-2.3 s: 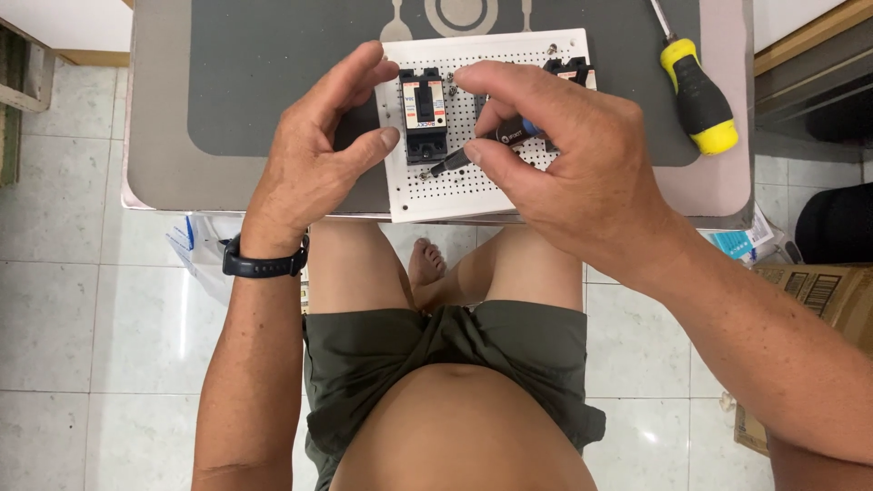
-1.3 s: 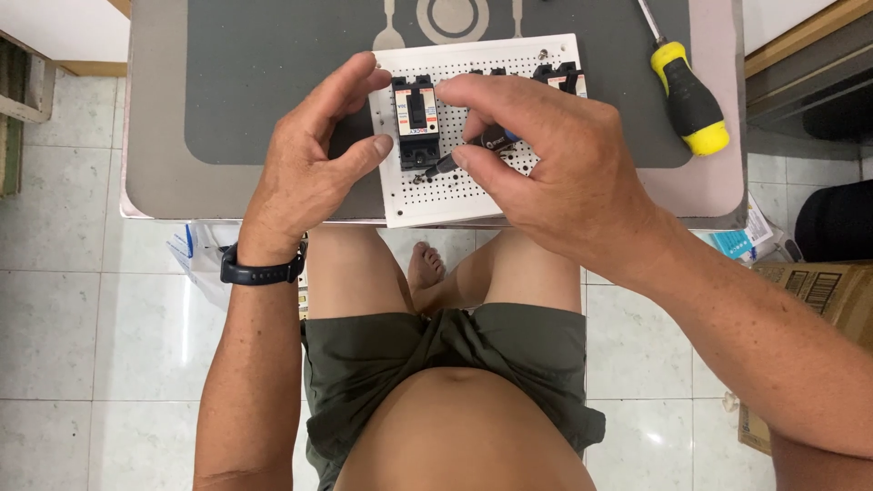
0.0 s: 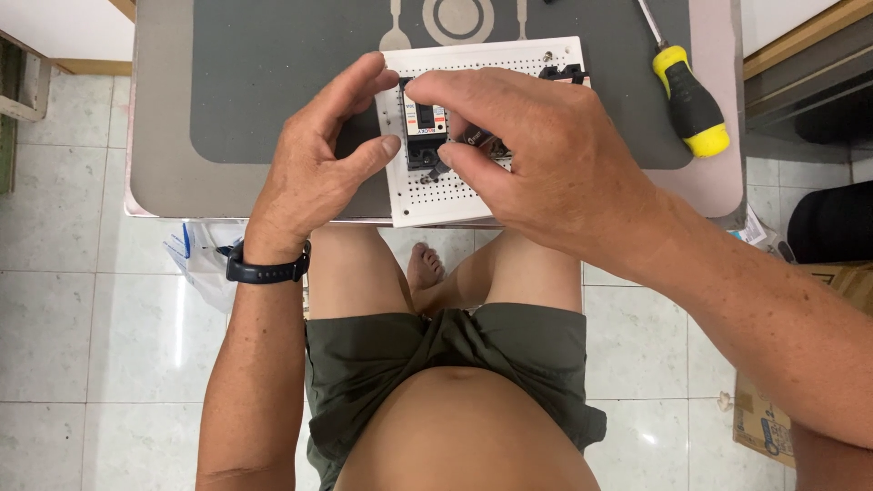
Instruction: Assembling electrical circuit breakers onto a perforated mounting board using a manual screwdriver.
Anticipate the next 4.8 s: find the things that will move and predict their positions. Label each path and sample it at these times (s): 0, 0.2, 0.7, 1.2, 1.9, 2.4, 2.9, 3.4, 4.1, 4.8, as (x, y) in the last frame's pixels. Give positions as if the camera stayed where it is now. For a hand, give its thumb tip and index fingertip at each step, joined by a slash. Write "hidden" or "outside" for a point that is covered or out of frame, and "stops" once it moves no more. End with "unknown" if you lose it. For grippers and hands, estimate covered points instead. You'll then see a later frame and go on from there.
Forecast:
slim black screwdriver with blue cap: (467, 142) (468, 142) (471, 140) (473, 135) (465, 141) (465, 135) (457, 144) (449, 154) (437, 161) (465, 142)
left hand: (391, 142)/(377, 57) (391, 142)/(377, 57) (390, 143)/(377, 58) (390, 144)/(377, 57) (408, 170)/(392, 64) stops
right hand: (462, 131)/(415, 96) (463, 128)/(417, 94) (463, 128)/(421, 85) (462, 126)/(431, 91) (416, 138)/(438, 112) (483, 137)/(465, 100) (428, 148)/(519, 120) (466, 147)/(470, 118) (452, 173)/(475, 131) (456, 164)/(516, 113)

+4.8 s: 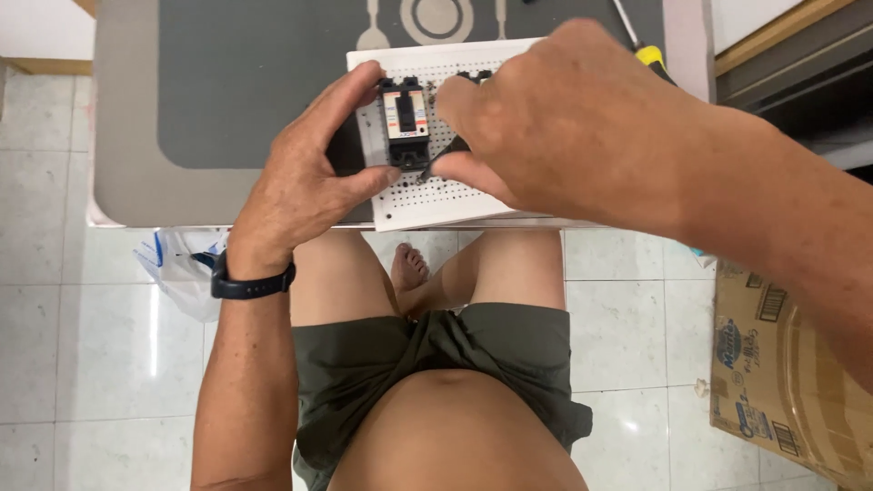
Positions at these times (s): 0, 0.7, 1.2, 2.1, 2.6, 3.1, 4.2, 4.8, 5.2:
slim black screwdriver with blue cap: (452, 149) (581, 155) (690, 160) (569, 132) (537, 181) (538, 200) (554, 150) (559, 194) (699, 202)
white perforated board with circuit breakers: (462, 132) (470, 121) (474, 117) (473, 118) (476, 117) (476, 124) (475, 122) (469, 120) (467, 128)
left hand: (388, 175)/(376, 66) (401, 174)/(380, 62) (410, 171)/(380, 80) (404, 175)/(386, 74) (412, 170)/(389, 79) (416, 174)/(388, 78) (407, 177)/(385, 83) (404, 179)/(361, 53) (403, 180)/(362, 93)
right hand: (442, 171)/(502, 119) (409, 177)/(508, 127) (525, 167)/(548, 133) (557, 127)/(551, 118) (521, 224)/(542, 192) (539, 232)/(555, 228) (537, 151)/(545, 141) (557, 234)/(566, 187) (770, 184)/(702, 194)

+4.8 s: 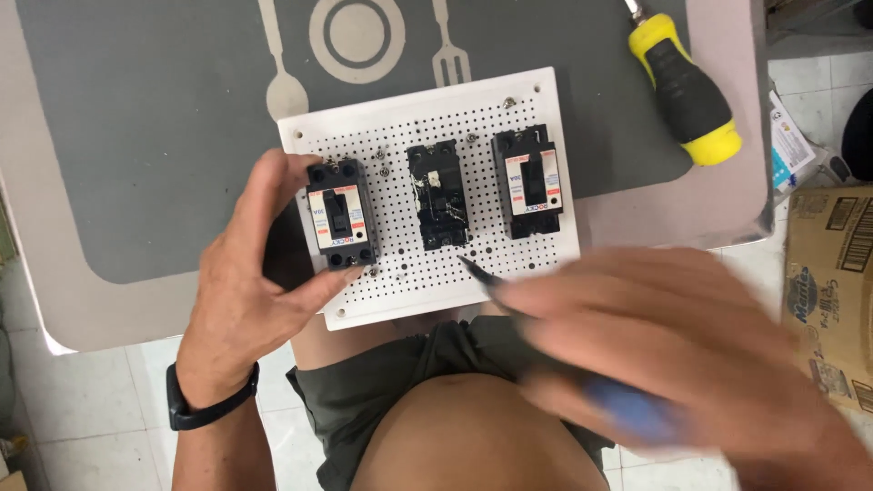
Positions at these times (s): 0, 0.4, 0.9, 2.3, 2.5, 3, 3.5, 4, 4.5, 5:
slim black screwdriver with blue cap: (525, 325) (751, 268) (733, 281) (445, 220) (418, 227) (419, 230) (421, 233) (422, 236) (416, 227) (410, 220)
white perforated board with circuit breakers: (434, 198) (435, 203) (435, 203) (423, 225) stops
left hand: (365, 273)/(290, 149) (360, 279)/(306, 185) (357, 274)/(309, 181) (355, 284)/(285, 153) (349, 282)/(285, 154) (347, 284)/(287, 150) (347, 283)/(285, 150) (343, 285)/(287, 150) (343, 284)/(293, 155) (339, 287)/(300, 158)
right hand: (526, 377)/(530, 320) (857, 254)/(757, 254) (838, 257)/(752, 269) (414, 209)/(440, 215) (437, 222)/(381, 198) (354, 219)/(426, 220) (410, 238)/(297, 204) (378, 210)/(385, 213) (380, 290)/(259, 272) (347, 216)/(406, 192)

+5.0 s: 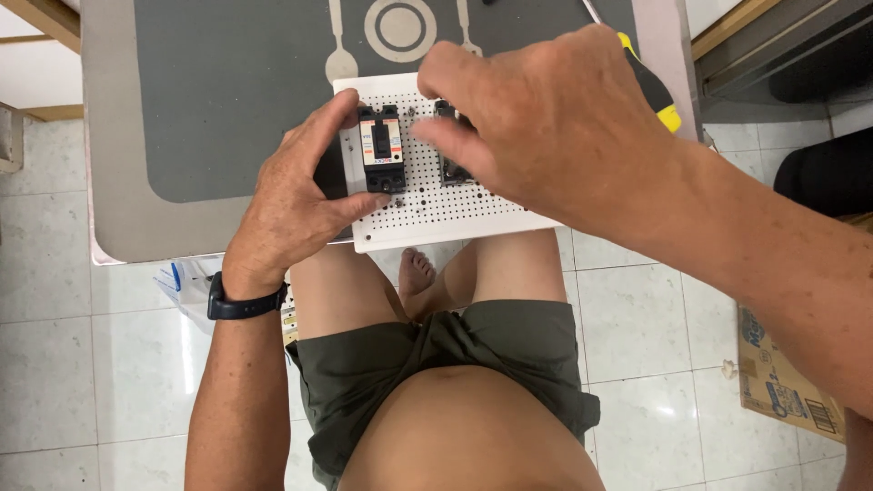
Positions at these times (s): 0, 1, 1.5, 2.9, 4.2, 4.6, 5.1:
slim black screwdriver with blue cap: (462, 121) (460, 126) (458, 129) (482, 127) (542, 162) (529, 154) (518, 156)
right hand: (411, 123)/(465, 95) (475, 107)/(420, 93) (425, 125)/(439, 87) (506, 121)/(428, 67) (565, 151)/(536, 127) (549, 144)/(505, 124) (540, 140)/(508, 118)

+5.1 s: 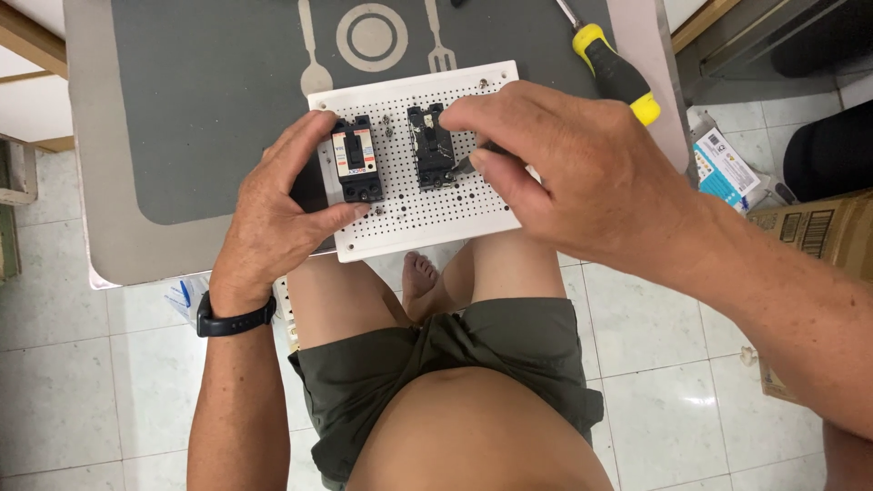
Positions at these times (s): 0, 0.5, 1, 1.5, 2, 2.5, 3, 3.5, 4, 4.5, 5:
slim black screwdriver with blue cap: (472, 160) (475, 150) (478, 142) (481, 134) (474, 139) (473, 150) (471, 128) (466, 136) (455, 155) (446, 162) (458, 122)
right hand: (494, 142)/(456, 123) (460, 132)/(404, 100) (438, 145)/(412, 148) (463, 100)/(504, 100) (466, 146)/(459, 133) (455, 124)/(529, 115) (437, 113)/(468, 122) (454, 145)/(413, 114) (477, 140)/(426, 133) (473, 144)/(421, 136) (443, 112)/(426, 88)

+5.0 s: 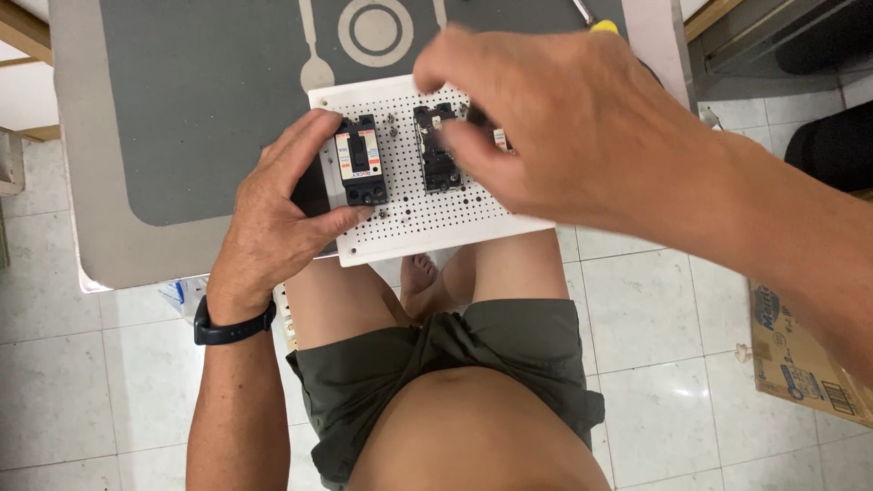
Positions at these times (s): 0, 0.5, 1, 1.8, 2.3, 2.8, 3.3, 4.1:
slim black screwdriver with blue cap: (476, 124) (475, 141) (476, 170) (479, 153) (496, 155) (461, 167) (471, 154) (475, 143)
right hand: (460, 113)/(444, 87) (509, 143)/(460, 108) (499, 166)/(445, 142) (461, 191)/(444, 128) (475, 176)/(485, 123) (494, 168)/(428, 148) (467, 179)/(390, 111) (423, 139)/(487, 134)

